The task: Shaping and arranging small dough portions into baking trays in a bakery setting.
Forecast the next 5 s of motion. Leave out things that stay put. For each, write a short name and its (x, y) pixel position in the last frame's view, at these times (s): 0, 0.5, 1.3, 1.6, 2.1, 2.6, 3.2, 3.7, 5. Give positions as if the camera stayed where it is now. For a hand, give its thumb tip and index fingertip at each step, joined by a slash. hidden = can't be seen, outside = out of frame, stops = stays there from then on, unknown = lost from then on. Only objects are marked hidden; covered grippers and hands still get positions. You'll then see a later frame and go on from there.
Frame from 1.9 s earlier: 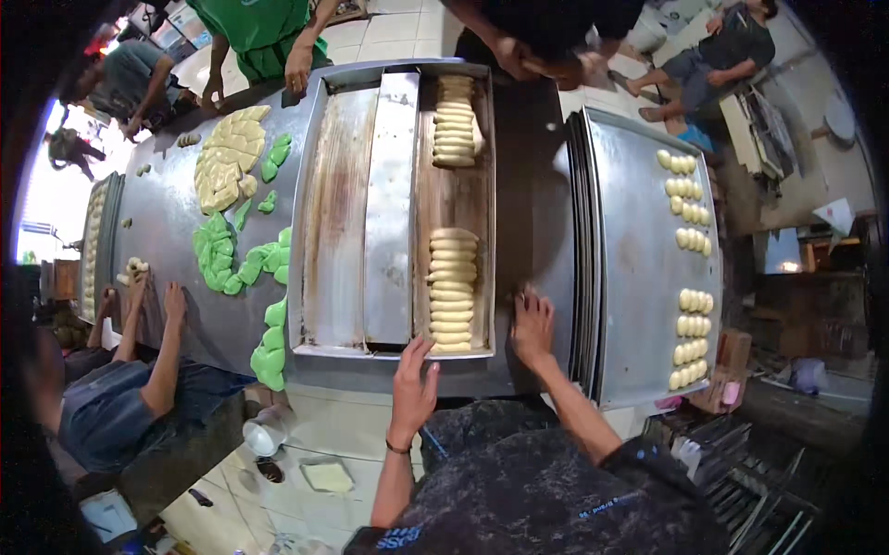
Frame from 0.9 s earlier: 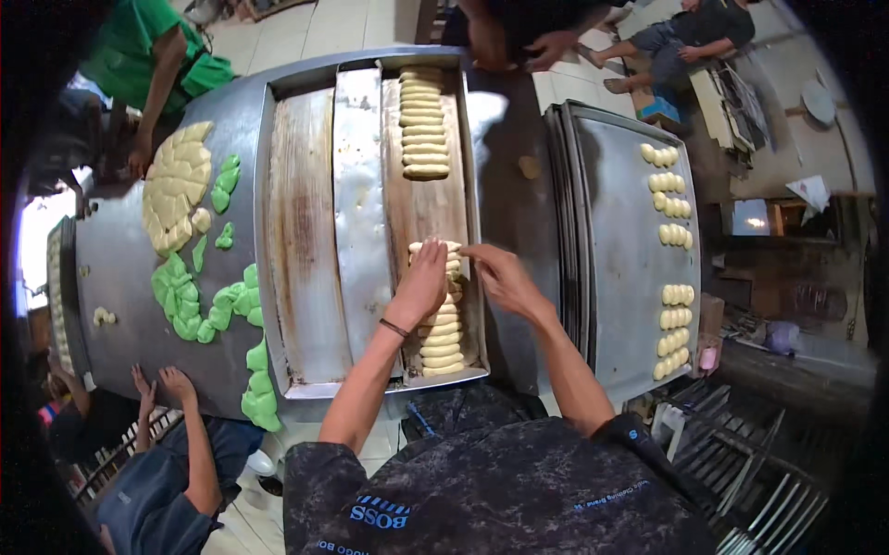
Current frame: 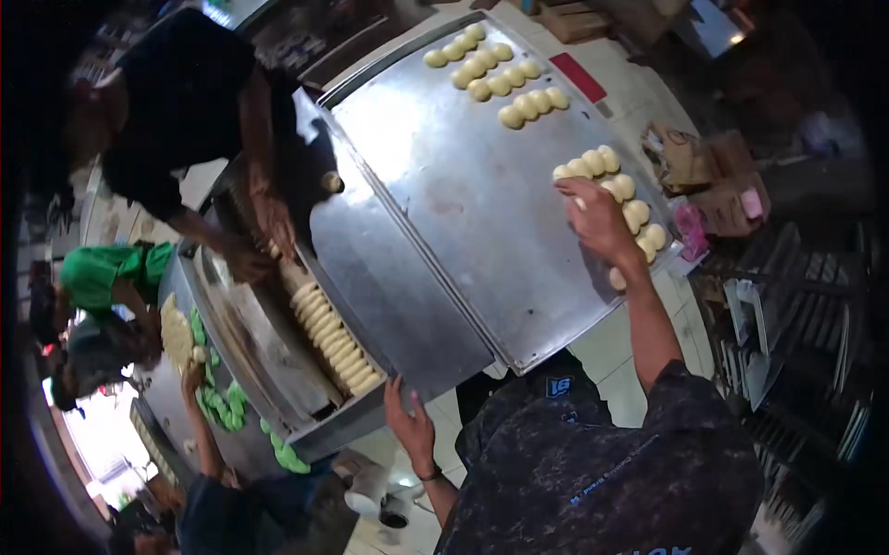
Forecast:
row of pale dough balls: (642, 253) (642, 253) (642, 253) (647, 239) (652, 240) (349, 237) (365, 251) stops
row of pale dough balls: (632, 216) (632, 216) (632, 216) (632, 216) (632, 216) (632, 216) (632, 216) (618, 224) (405, 294)
left hand: (417, 397)/(402, 379) (459, 335)/(442, 309) (395, 364)/(386, 340) (398, 362)/(396, 338) (362, 398)/(349, 377) (311, 413)/(297, 394) (420, 385)/(410, 358) (479, 351)/(447, 319) (365, 411)/(360, 385)
right hand: (573, 206)/(561, 190) (669, 237)/(666, 219) (620, 216)/(634, 201) (642, 242)/(654, 240) (644, 216)/(654, 212) (345, 225)/(352, 183) (626, 215)/(644, 201) (613, 217)/(632, 196) (493, 254)/(490, 229)

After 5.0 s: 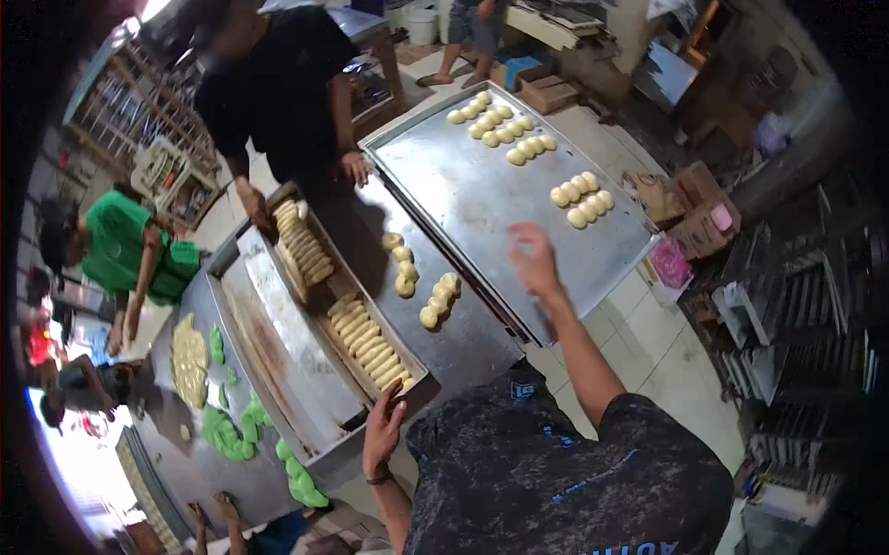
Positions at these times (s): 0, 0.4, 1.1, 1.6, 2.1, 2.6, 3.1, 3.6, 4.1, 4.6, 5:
row of pale dough balls: (590, 208) (590, 208) (590, 208) (584, 215) (586, 214) (592, 181) (372, 252) stops
row of pale dough balls: (575, 189) (575, 189) (575, 189) (575, 189) (575, 189) (575, 189) (575, 189) (575, 189) (573, 193) (569, 191) (575, 158)
left hand: (406, 404)/(401, 382) (462, 356)/(456, 337) (499, 365)/(457, 344) (500, 363)/(459, 342) (506, 361)/(466, 339) (465, 381)/(457, 357) (400, 400)/(385, 375) (475, 367)/(461, 344) (488, 346)/(459, 333) (451, 331)/(438, 316) (492, 386)/(467, 368)
right hand: (515, 255)/(511, 234) (599, 231)/(602, 214) (598, 210)/(606, 183) (582, 213)/(597, 191) (578, 214)/(588, 202) (589, 173)/(591, 161) (386, 261)/(362, 238) (554, 184)/(573, 161) (564, 188)/(588, 173) (563, 189)/(579, 176) (585, 151)/(576, 142)

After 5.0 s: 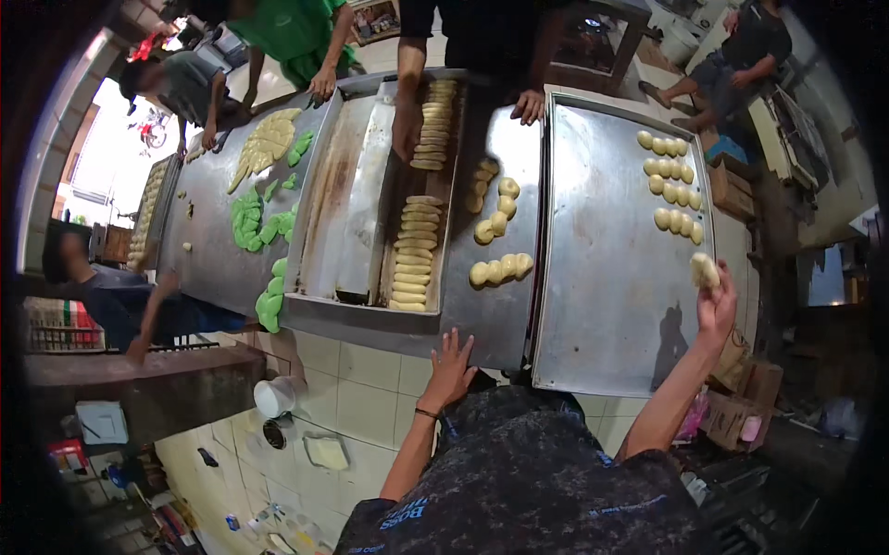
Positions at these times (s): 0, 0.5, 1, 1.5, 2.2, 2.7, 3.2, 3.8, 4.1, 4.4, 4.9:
row of pale dough balls: (501, 269) (501, 269) (501, 269) (501, 269) (501, 269) (501, 269) (503, 269) (526, 253) (515, 243) (497, 256) (497, 256)
row of pale dough balls: (706, 271) (567, 189) (471, 248) stops
small pale dough piece: hidden hidden hidden hidden hidden hidden (507, 289) (524, 400) (497, 350) (474, 351) (464, 352)
left hand: (475, 368)/(472, 337) (489, 370)/(468, 334) (495, 373)/(459, 332) (492, 371)/(455, 333) (500, 372)/(467, 333) (467, 364)/(466, 332) (519, 288)/(527, 270) (533, 261)/(534, 244) (520, 268)/(528, 238) (384, 333)/(394, 312) (354, 345)/(363, 324)
right hand: (718, 275)/(719, 259) (562, 232)/(570, 181) (605, 242)/(614, 224) (678, 217)/(685, 211) (657, 214)/(676, 202) (513, 260)/(510, 239) (517, 288)/(528, 285) (530, 409)/(548, 384) (507, 366)/(519, 343) (482, 349)/(491, 329) (467, 368)/(482, 343)

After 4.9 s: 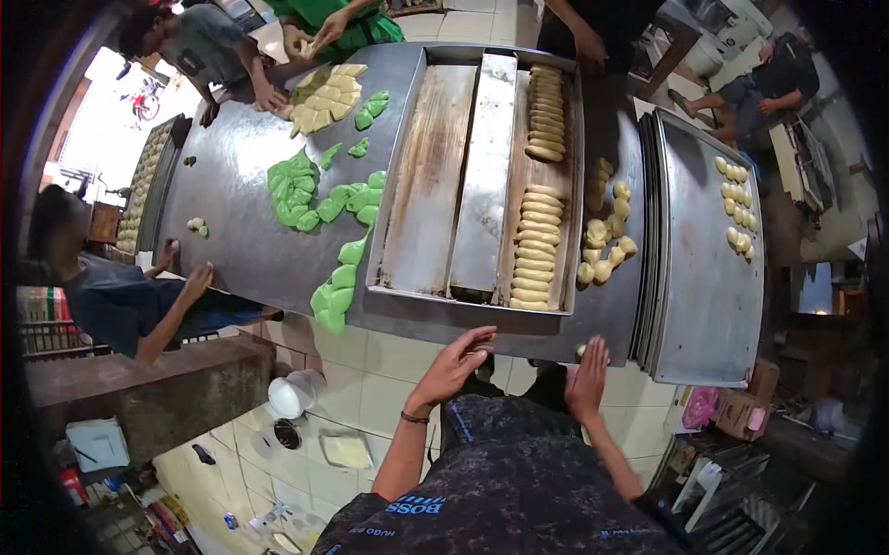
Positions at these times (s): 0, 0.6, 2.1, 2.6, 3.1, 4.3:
small pale dough piece: (583, 351) (616, 304) (417, 286) stops
left hand: (483, 351)/(491, 326) (582, 325)/(589, 301) (404, 271)/(412, 261) (385, 345)/(388, 332) (460, 480)/(462, 476) (426, 433)/(412, 431)
right hand: (571, 366)/(591, 341) (636, 294)/(642, 270) (442, 289)/(438, 287) (628, 276)/(624, 261) (480, 391)/(464, 385) (418, 316)/(418, 314)

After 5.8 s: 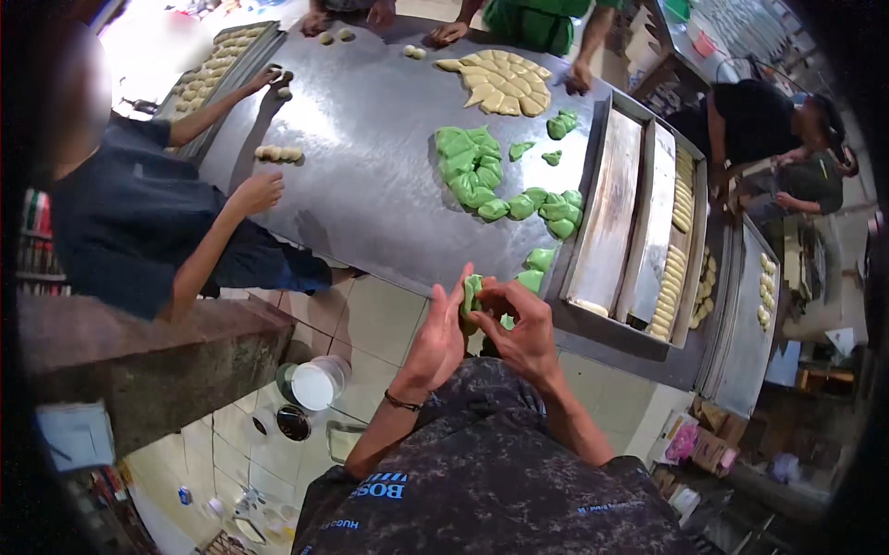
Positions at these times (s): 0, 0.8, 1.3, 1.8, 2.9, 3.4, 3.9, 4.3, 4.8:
green dough piece: (475, 297) (549, 333) (566, 440) (579, 420) (423, 184) stops
left hand: (446, 286)/(476, 267) (601, 348)/(607, 345) (624, 478)/(624, 475) (608, 449)/(613, 442) (436, 286)/(440, 260) (604, 282)/(627, 283) (628, 370)/(639, 368) (657, 390)/(667, 379) (625, 361)/(615, 361)
right hand: (479, 311)/(478, 294) (629, 514)/(618, 512) (618, 492)/(612, 487) (611, 460)/(600, 462) (556, 453)/(558, 448) (675, 534)/(677, 529) unknown

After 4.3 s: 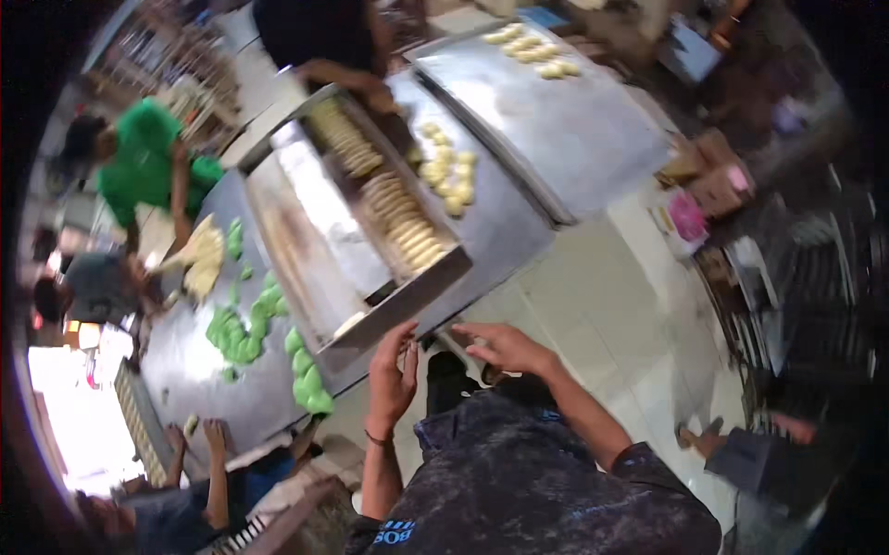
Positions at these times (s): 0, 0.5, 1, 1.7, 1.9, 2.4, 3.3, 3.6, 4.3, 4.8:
small pale dough piece: hidden (453, 206) (479, 225) (482, 215) (502, 226) (503, 200) (336, 304) (329, 308) (346, 316) (346, 316)
left hand: (415, 346)/(417, 323) (391, 341)/(389, 349) (401, 325)/(397, 321) (446, 318)/(441, 310) (427, 337)/(422, 325) (415, 322)/(414, 312) (334, 316)/(330, 302) (330, 327)/(326, 313) (328, 325)/(325, 309) (347, 293)/(342, 279)
right hand: (476, 349)/(464, 326) (482, 215)/(481, 214) (486, 235)/(481, 221) (480, 230)/(468, 206) (481, 231)/(475, 201) (478, 198)/(475, 174) (351, 301)/(338, 297) (348, 303)/(340, 301) (371, 292)/(363, 291) (469, 196)/(468, 185)

